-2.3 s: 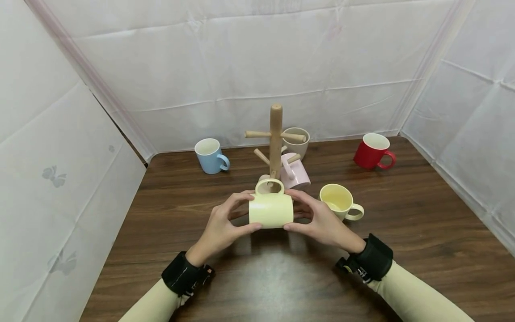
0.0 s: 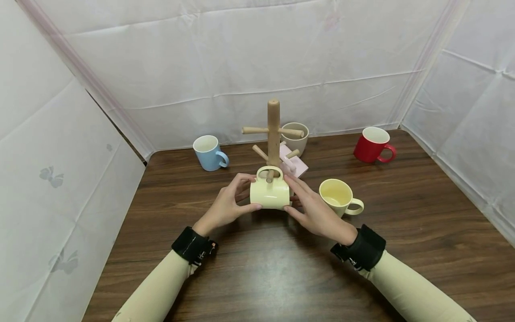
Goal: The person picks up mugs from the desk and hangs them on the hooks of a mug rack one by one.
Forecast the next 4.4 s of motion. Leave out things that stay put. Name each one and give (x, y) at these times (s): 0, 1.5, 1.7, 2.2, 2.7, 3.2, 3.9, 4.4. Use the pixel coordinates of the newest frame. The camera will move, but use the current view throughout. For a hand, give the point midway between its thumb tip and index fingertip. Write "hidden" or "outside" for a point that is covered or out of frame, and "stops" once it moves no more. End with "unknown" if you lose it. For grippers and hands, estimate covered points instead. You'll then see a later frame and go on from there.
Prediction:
left hand: (250, 193) (248, 189) (247, 190) (246, 188) (248, 187) (247, 186) (245, 184) (240, 162)
right hand: (278, 193) (277, 195) (277, 195) (279, 193) (280, 194) (280, 194) (281, 190) (269, 182)

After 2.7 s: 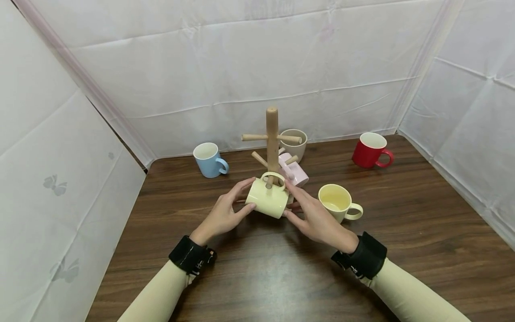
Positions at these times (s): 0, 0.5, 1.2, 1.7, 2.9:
left hand: (248, 192) (247, 192) (245, 189) (240, 168) (251, 154)
right hand: (279, 199) (280, 199) (280, 195) (269, 187) (259, 186)

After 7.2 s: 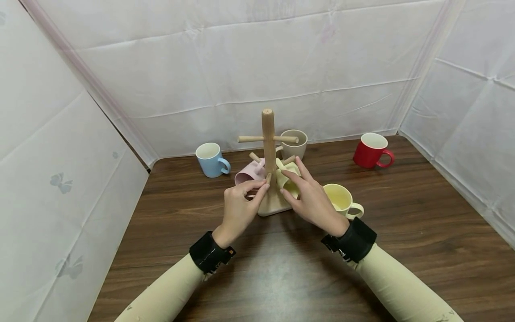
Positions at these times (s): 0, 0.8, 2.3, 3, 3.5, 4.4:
pale yellow mug: (338, 199) (338, 199) (338, 199) (316, 212) (315, 213) (296, 218)
left hand: (261, 185) (261, 185) (251, 189) (245, 194) (244, 195) (260, 209)
right hand: (276, 182) (276, 182) (305, 194) (313, 201) (313, 203) (304, 206)

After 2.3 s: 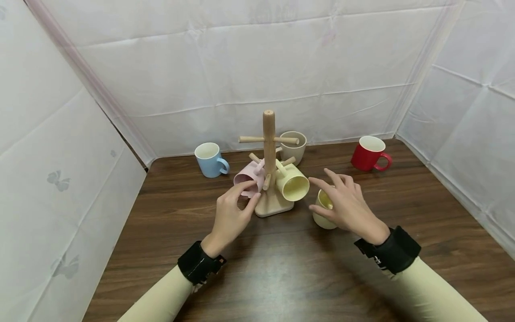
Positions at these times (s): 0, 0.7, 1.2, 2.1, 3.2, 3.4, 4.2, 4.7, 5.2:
pale yellow mug: (325, 210) (319, 212) (319, 213) (302, 216) (276, 222) (270, 222) (263, 220) stops
left hand: (251, 189) (245, 194) (244, 195) (260, 209) (259, 212) (257, 212) (253, 213) (250, 214) (251, 219)
right hand: (304, 195) (312, 202) (312, 204) (304, 207) (285, 216) (281, 216) stops

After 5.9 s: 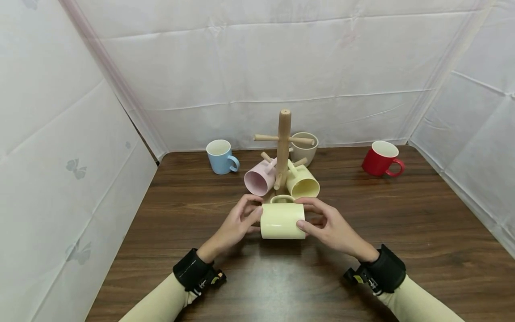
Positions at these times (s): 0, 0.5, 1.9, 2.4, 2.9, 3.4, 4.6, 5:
pale yellow mug: (282, 220) (283, 222) (284, 223) (283, 222) (280, 216) (282, 214) (281, 208) (281, 206)
left hand: (255, 205) (260, 213) (263, 217) (262, 219) (260, 215) (260, 211) (261, 202) (260, 199)
right hand: (291, 215) (292, 220) (293, 219) (292, 219) (291, 214) (292, 212) (291, 206) (290, 204)

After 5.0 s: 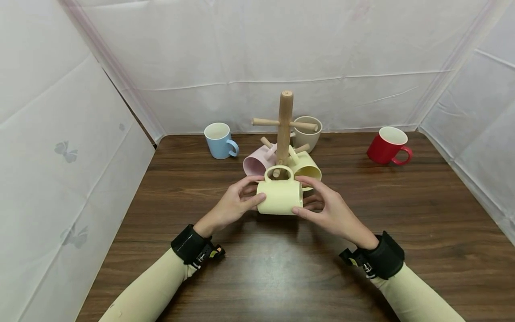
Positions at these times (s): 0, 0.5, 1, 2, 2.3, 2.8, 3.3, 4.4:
left hand: (258, 188) (257, 187) (257, 186) (254, 183) (254, 184) (255, 184) (254, 184) (256, 171)
right hand: (289, 195) (286, 193) (284, 190) (282, 191) (283, 191) (283, 191) (283, 192) (300, 170)

